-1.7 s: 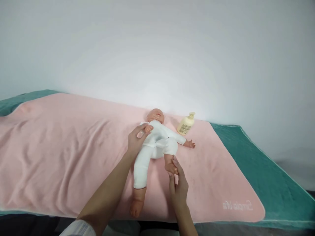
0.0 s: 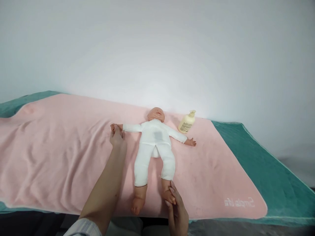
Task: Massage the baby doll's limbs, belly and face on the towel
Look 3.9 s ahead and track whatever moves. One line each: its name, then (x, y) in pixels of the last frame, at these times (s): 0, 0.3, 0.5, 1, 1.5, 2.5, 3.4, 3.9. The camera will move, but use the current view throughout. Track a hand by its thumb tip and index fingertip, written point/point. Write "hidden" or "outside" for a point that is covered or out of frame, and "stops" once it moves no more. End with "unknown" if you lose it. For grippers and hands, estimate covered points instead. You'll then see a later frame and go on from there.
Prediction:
left hand: (116, 125)/(116, 124) (125, 121)/(122, 118) (140, 125)/(135, 118) (154, 138)/(157, 136) (135, 123)/(130, 118) (131, 121)/(127, 118) (152, 137)/(154, 131) (122, 122)/(120, 122)
right hand: (169, 198)/(170, 185) (176, 185)/(178, 172) (176, 172)/(178, 159) (173, 154)/(175, 142) (172, 174)/(173, 163) (170, 185)/(170, 174) (170, 159)/(170, 148) (166, 197)/(166, 186)

